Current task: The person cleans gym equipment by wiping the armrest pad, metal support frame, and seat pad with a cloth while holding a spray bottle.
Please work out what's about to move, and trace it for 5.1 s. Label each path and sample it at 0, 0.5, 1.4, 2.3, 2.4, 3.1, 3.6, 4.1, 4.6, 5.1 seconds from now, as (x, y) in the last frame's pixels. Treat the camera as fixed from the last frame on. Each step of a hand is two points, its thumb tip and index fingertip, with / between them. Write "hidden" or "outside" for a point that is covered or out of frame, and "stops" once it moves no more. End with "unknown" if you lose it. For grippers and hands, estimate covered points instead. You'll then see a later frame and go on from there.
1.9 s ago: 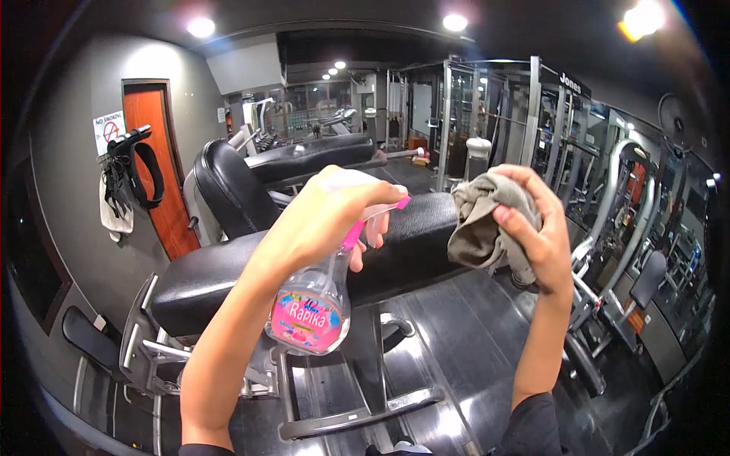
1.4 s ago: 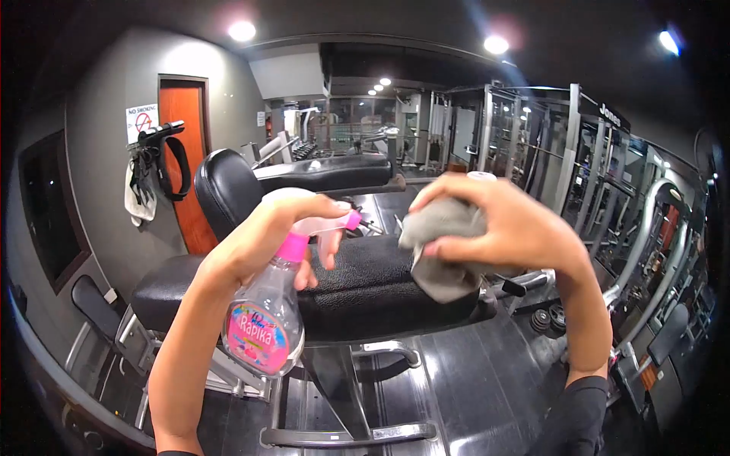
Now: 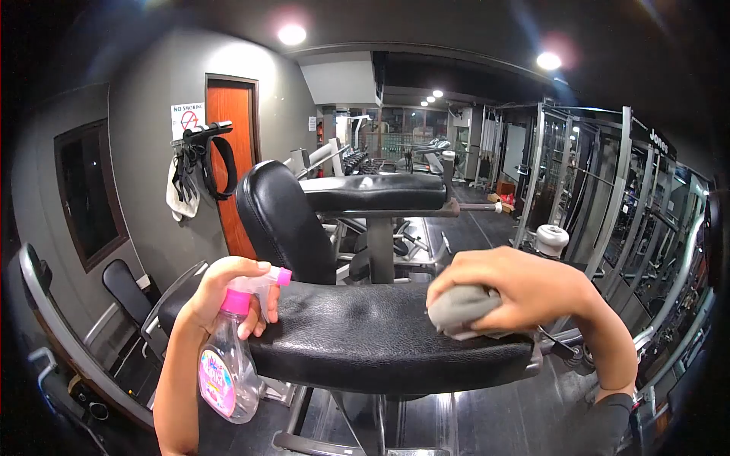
clear spray bottle with pink nozzle: (230, 356) (239, 353) (203, 344) (192, 347) (186, 345) (163, 331) (153, 329) (150, 327) (146, 330) (143, 330)
gray cleaning cloth: (464, 310) (415, 300) (370, 285) (310, 326) (321, 308) (292, 286) (265, 291) (229, 303) (199, 308) (197, 302)
left hand: (258, 266)/(268, 303) (294, 275)/(291, 319) (220, 266)/(236, 308) (210, 277)/(231, 311) (203, 278)/(224, 311) (193, 274)/(202, 307) (167, 277)/(191, 301) (162, 278)/(184, 300) (156, 277)/(172, 303) (151, 277)/(167, 303)
right hand: (468, 325)/(439, 300) (419, 318)/(392, 290) (376, 294)/(353, 271) (320, 348)/(283, 318) (329, 330)/(299, 302) (296, 304)/(282, 276) (270, 308)/(254, 281) (236, 324)/(216, 290) (204, 329)/(193, 294) (201, 318)/(190, 294)

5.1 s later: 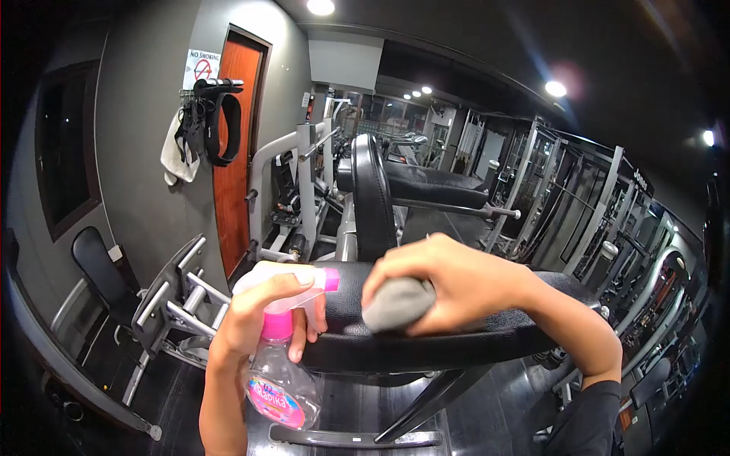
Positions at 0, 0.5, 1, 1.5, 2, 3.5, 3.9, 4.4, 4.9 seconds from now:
clear spray bottle with pink nozzle: (279, 367) (252, 366) (244, 360) (235, 365) (231, 380) (494, 411) (556, 380) (549, 381) (547, 411)
gray cleaning cloth: (398, 304) (353, 295) (337, 274) (319, 269) (305, 272) (543, 383) (576, 365) (551, 373) (543, 376)
left hand: (300, 275)/(318, 312) (258, 285)/(283, 317) (248, 288)/(279, 311) (228, 297)/(265, 312) (223, 311)/(256, 337) (516, 376)/(501, 389) (567, 358)/(554, 366) (559, 362)/(535, 364) (554, 397)/(531, 391)
right hand: (409, 324)/(377, 295) (365, 314)/(336, 289) (346, 288)/(321, 270) (330, 282)/(305, 264) (313, 282)/(294, 268) (530, 393)/(539, 377) (567, 379)/(577, 352) (533, 389)/(562, 357) (531, 397)/(553, 366)

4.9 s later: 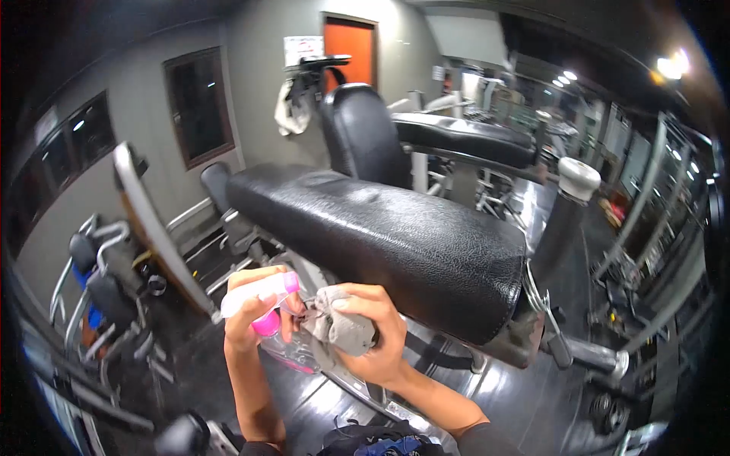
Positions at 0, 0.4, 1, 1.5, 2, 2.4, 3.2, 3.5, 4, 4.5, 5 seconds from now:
clear spray bottle with pink nozzle: (279, 335) (365, 449) outside (481, 427) (462, 436) (458, 408) (447, 371) (461, 387) (502, 380) (513, 381) (517, 390)
gray cleaning cloth: (344, 321) (383, 383) (514, 427) (602, 419) (508, 314) (529, 311) (593, 248) (546, 297) (579, 257) (565, 231) (523, 249)
left hand: (265, 301)/(294, 301) (333, 426)/(343, 405) (503, 425)/(484, 419) (495, 364)/(483, 362) (461, 383)/(456, 382) (458, 356)/(458, 349) (444, 318)/(454, 316) (483, 331)/(476, 333) (506, 332)/(499, 330) (520, 313)/(497, 324) (511, 342)/(493, 341)
right hand: (324, 337)/(337, 301) (365, 386)/(374, 354) (503, 439)/(521, 393) (584, 429)/(624, 406) (519, 301)/(510, 297) (538, 303)/(524, 309) (589, 249)/(586, 231) (558, 284)/(548, 286) (576, 256)/(578, 259) (548, 238)/(572, 213) (512, 256)/(531, 234)

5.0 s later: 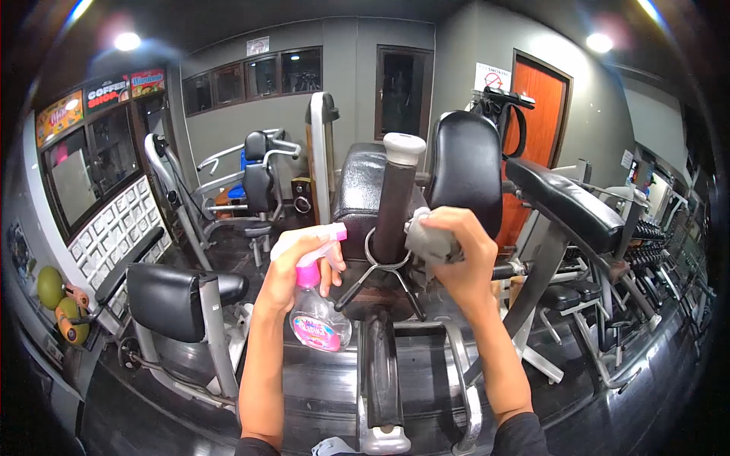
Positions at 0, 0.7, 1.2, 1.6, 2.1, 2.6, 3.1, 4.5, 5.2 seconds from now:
clear spray bottle with pink nozzle: (316, 306) (317, 303) (306, 273) (305, 257) (303, 260) (283, 275) (276, 303) (271, 316) (273, 337)
gray cleaning cloth: (431, 242) (426, 280) (421, 229) (378, 163) (449, 210) (445, 265) (331, 272) (329, 294) (376, 310)
left hand: (318, 235)/(337, 258) (321, 236)/(338, 255) (327, 204)/(340, 230) (332, 189)/(345, 220) (332, 199)/(344, 229) (314, 235)/(328, 254) (310, 255)/(321, 283) (287, 268)/(302, 300) (290, 287)/(304, 320)
right hand: (430, 250)/(429, 222) (421, 282)/(418, 258) (413, 220)/(438, 189) (390, 185)/(371, 129) (446, 166)/(453, 160) (445, 267)/(453, 222) (348, 280)/(337, 253) (339, 284)/(332, 274) (398, 311)/(396, 301)

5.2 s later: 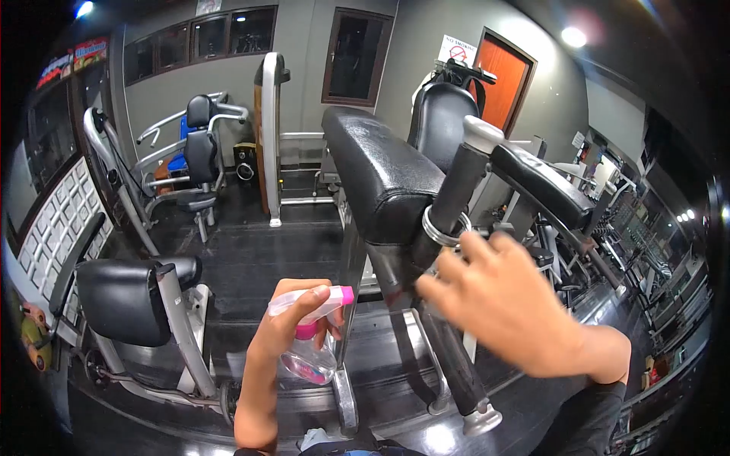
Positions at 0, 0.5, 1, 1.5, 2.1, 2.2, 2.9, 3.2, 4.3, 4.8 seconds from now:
clear spray bottle with pink nozzle: (308, 348) (346, 363) (380, 373) (400, 363) (400, 353) (392, 354) (381, 348) (383, 357) (379, 417) (371, 407)
gray cleaning cloth: (431, 299) (452, 307) (475, 298) (454, 303) (459, 263) (460, 255) (445, 262) (462, 323) (456, 307) (434, 295)
metal spring collar clip: (445, 236) (445, 236) (445, 236) (445, 236) (450, 251) (451, 252) (428, 247) (436, 249) stops
left hand: (322, 285)/(336, 318) (353, 304)/(368, 324) (388, 312)/(399, 306) (421, 258)/(440, 282) (362, 238)/(400, 294) (360, 241)/(402, 289) (368, 271)/(394, 277) (367, 287)/(395, 288) (407, 337)/(411, 358) (375, 329)/(391, 350)
right hand: (455, 297)/(454, 288) (456, 322)/(438, 311) (456, 308)/(473, 285) (442, 307)/(454, 283) (447, 268)/(452, 247) (445, 271)/(448, 249) (439, 265)/(449, 251) (459, 323)/(467, 302) (445, 325)/(446, 300) (438, 299)/(434, 283)

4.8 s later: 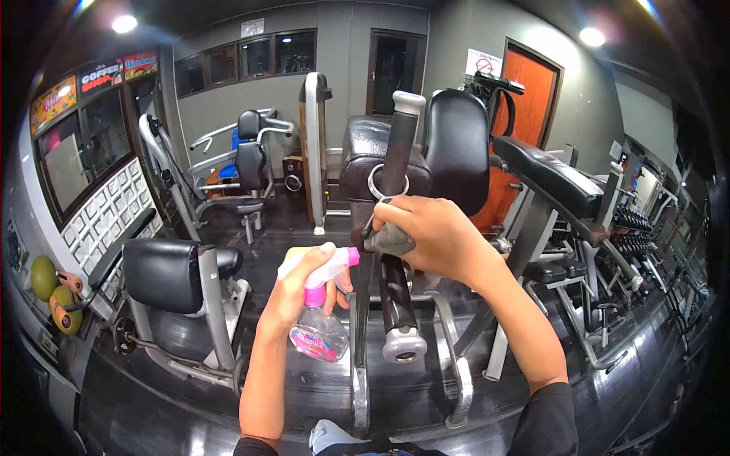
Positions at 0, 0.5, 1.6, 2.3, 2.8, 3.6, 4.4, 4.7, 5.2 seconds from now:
clear spray bottle with pink nozzle: (318, 323) (319, 312) (306, 340) (311, 330) (343, 319) (348, 319) (339, 320) (338, 324) (333, 328)
gray cleaning cloth: (389, 237) (411, 278) (399, 321) (435, 272) (454, 343) (439, 346) (389, 350) (432, 371) (416, 398)
left hand: (323, 243)/(347, 279) (338, 244)/(351, 280) (325, 290)/(343, 319) (325, 287)/(344, 312) (338, 271)/(372, 304) (352, 272)/(377, 314) (350, 275)/(385, 311) (351, 284)/(384, 317) (352, 286)/(391, 315)
right hand: (398, 245)/(384, 223) (411, 290)/(394, 263) (412, 318)/(387, 293) (428, 266)/(440, 253) (440, 343)/(451, 316) (423, 351)/(438, 317) (398, 361)/(399, 338) (374, 361)/(379, 355) (410, 409)/(397, 384)

